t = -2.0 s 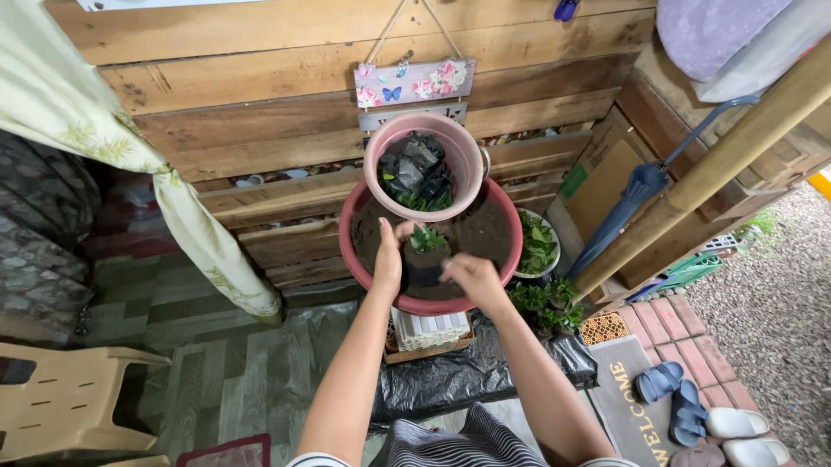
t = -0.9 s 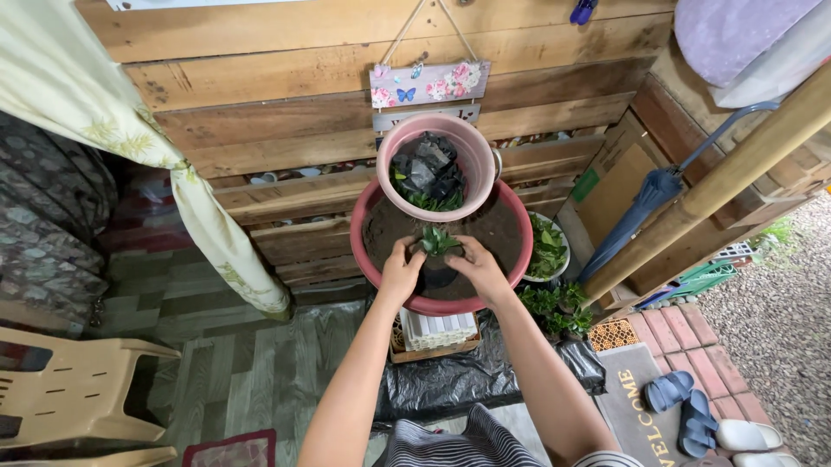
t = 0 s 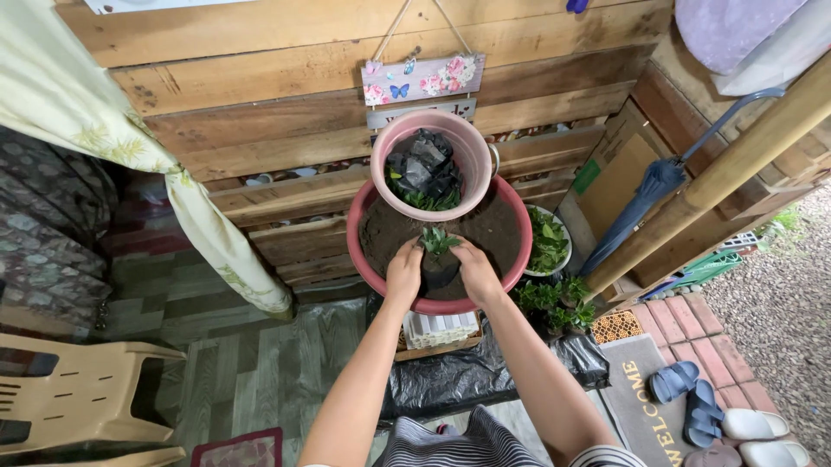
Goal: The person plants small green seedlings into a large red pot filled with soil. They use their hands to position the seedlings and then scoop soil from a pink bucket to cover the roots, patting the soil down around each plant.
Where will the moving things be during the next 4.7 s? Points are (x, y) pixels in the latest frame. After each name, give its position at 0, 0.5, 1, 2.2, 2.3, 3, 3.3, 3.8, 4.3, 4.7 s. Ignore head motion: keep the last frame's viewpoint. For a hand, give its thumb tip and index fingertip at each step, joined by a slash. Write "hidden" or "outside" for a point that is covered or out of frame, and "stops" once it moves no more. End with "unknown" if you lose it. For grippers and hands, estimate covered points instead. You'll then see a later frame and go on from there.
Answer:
left hand: (417, 246)/(420, 237) (419, 247)/(428, 236) (422, 244)/(428, 237) (426, 259)/(425, 234) (430, 258)/(426, 234) (425, 258)/(425, 233) (429, 258)/(428, 233) (427, 252)/(423, 232) (421, 239)/(428, 234) (424, 242)/(428, 233)
right hand: (453, 248)/(442, 236) (445, 239)/(435, 235) (443, 243)/(435, 234) (452, 258)/(442, 234) (448, 258)/(442, 233) (443, 263)/(441, 233) (448, 260)/(445, 234) (447, 252)/(439, 234) (443, 233)/(436, 233) (435, 239)/(435, 233)

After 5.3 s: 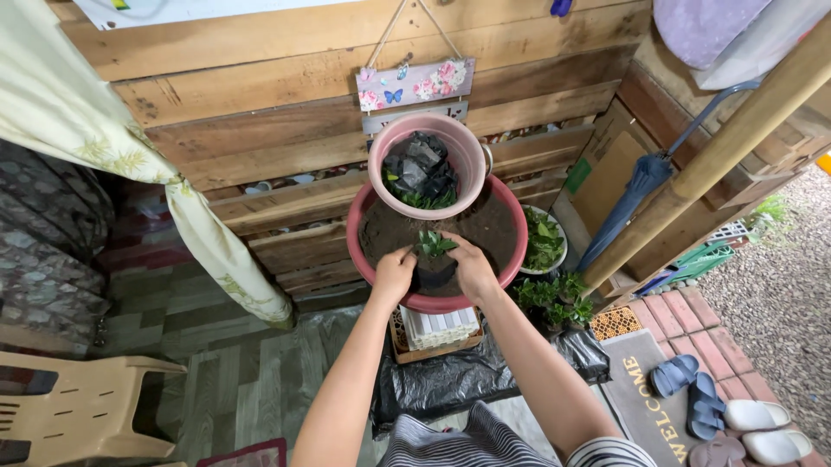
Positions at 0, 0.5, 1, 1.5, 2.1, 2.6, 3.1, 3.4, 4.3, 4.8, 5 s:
left hand: (413, 254)/(413, 246) (422, 264)/(421, 245) (428, 261)/(421, 243) (425, 253)/(419, 242) (418, 248)/(424, 235) (413, 257)/(416, 236) (386, 234)/(407, 228) (387, 233)/(404, 222) (389, 227)/(416, 220) (399, 228)/(413, 221) (405, 235)/(414, 221)
right hand: (449, 254)/(437, 234) (435, 265)/(435, 233) (439, 259)/(437, 233) (447, 251)/(438, 235) (441, 249)/(433, 235) (448, 257)/(436, 230) (462, 228)/(449, 223) (459, 229)/(445, 225) (427, 286)/(436, 229) (445, 256)/(441, 235) (444, 249)/(439, 237)

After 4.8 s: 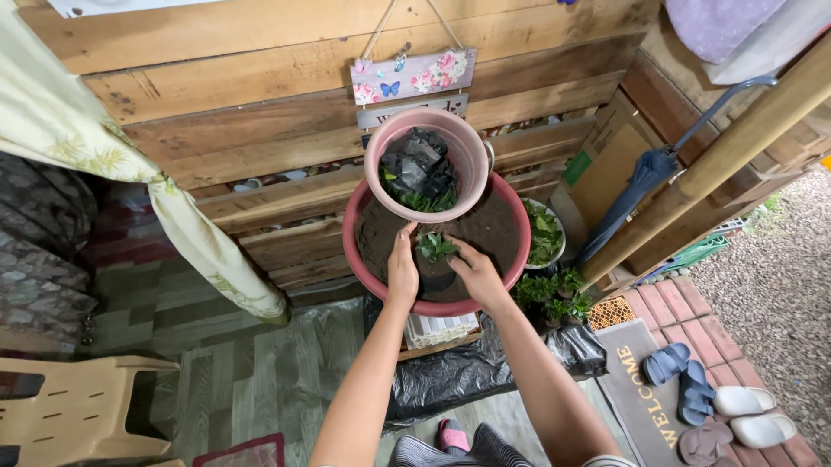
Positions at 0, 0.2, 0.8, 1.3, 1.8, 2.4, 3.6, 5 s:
seedling in black nursery bag: (435, 261) (436, 261) (442, 261) (436, 255) (437, 254) (438, 256) (435, 254) (455, 235)
left hand: (402, 233)/(415, 223) (408, 240)/(416, 224) (414, 239)/(422, 224) (412, 248)/(421, 232) (414, 247)/(422, 233) (413, 245)/(421, 233) (386, 237)/(400, 223) (386, 233)/(396, 230)
right hand: (449, 261)/(445, 238) (448, 254)/(442, 241) (456, 239)/(452, 234) (436, 235)/(429, 230) (446, 259)/(439, 233) (432, 268)/(438, 233) (465, 237)/(457, 232) (482, 242)/(478, 254)

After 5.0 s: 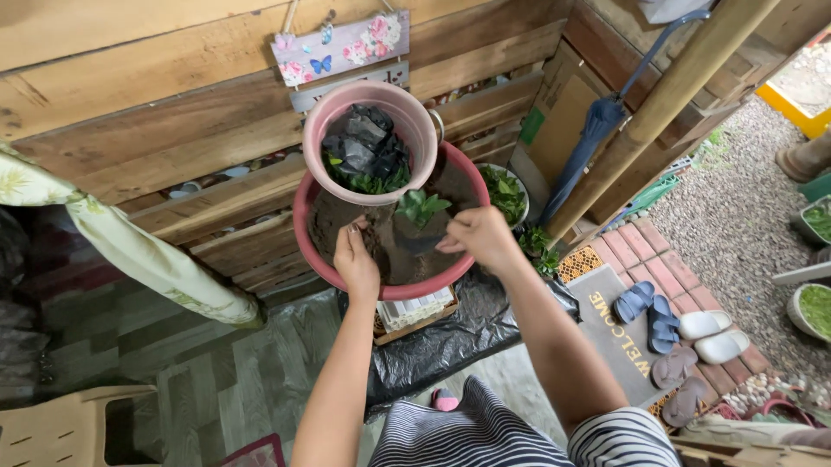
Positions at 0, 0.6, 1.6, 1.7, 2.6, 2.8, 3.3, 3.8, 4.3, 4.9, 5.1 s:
seedling in black nursery bag: (419, 222) (510, 210) (534, 237) (496, 244) stops
pink plastic bucket: (370, 143) (370, 143) (370, 143) (370, 143) (370, 143) (370, 143) (370, 143) (370, 143) (370, 143) (373, 140) (360, 127)
left hand: (352, 228)/(362, 223) (309, 248)/(322, 242) (309, 320)/(323, 308) (327, 306)/(342, 295) (338, 245)/(345, 235) (331, 241)/(340, 231) (302, 240)/(307, 221) (309, 234)/(297, 215) (323, 231)/(317, 218) (352, 186)/(342, 183) (333, 184)/(328, 177)
right hand: (450, 226)/(447, 239) (526, 235)/(522, 239) (536, 263)/(534, 262) (552, 259)/(544, 255) (367, 253)/(362, 242) (383, 264)/(381, 258) (387, 286)/(357, 282) (323, 232)/(311, 209) (351, 262)/(346, 253) (409, 263)/(392, 249) (427, 221)/(413, 212)

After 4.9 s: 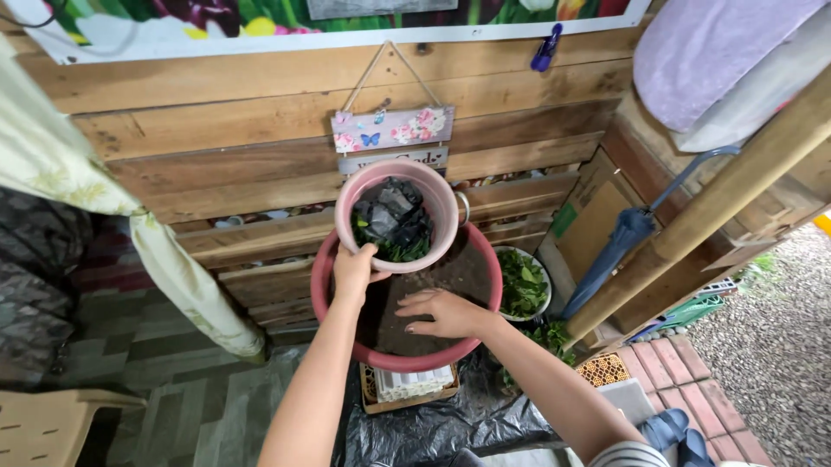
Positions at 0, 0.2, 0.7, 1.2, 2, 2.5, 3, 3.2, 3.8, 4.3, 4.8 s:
pink plastic bucket: (396, 215) (385, 206) (374, 176) (366, 166) (368, 172) (368, 197) (386, 216) (392, 218) (396, 221) (404, 226) (404, 226)
left hand: (373, 246)/(365, 240) (355, 241)/(352, 233) (336, 220)/(336, 217) (331, 214)/(329, 213) (330, 218)/(331, 215) (337, 237)/(335, 236) (359, 250)/(353, 243) (362, 252)/(358, 243) (352, 280)/(345, 269) (416, 335)/(417, 310) (400, 315)/(398, 294)
right hand: (414, 332)/(401, 314) (440, 291)/(428, 280) (373, 275)/(370, 261) (382, 236)/(377, 223) (341, 270)/(333, 264) (391, 290)/(383, 278) (415, 281)/(408, 267) (420, 283)/(413, 273) (439, 246)/(442, 245) (421, 234)/(424, 236) (413, 226)/(410, 215)

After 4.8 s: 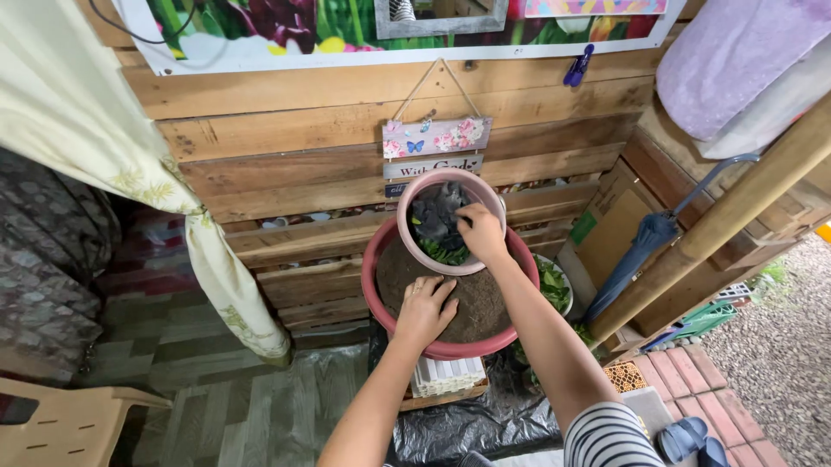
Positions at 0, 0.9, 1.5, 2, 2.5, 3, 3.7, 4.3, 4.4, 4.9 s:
black plastic nursery bag: (449, 215) (463, 274) (454, 302) (462, 293) (418, 279) (450, 296) (469, 307) (451, 302) stops
left hand: (454, 302)/(451, 283) (435, 292)/(429, 278) (445, 308)/(448, 296) (447, 293)/(455, 284) (396, 284)/(402, 276) (429, 299)/(435, 292) (464, 290)/(464, 291) (435, 300)/(440, 286) (434, 302)/(441, 286) (430, 299)/(431, 285)
right hand: (460, 221)/(457, 211) (483, 287)/(485, 279) (487, 301)/(479, 286) (487, 310)/(468, 304) (469, 314)/(454, 296) (475, 306)/(459, 289) (486, 269)/(483, 264) (465, 288)/(465, 276) (460, 298)/(463, 283) (473, 284)/(469, 269)

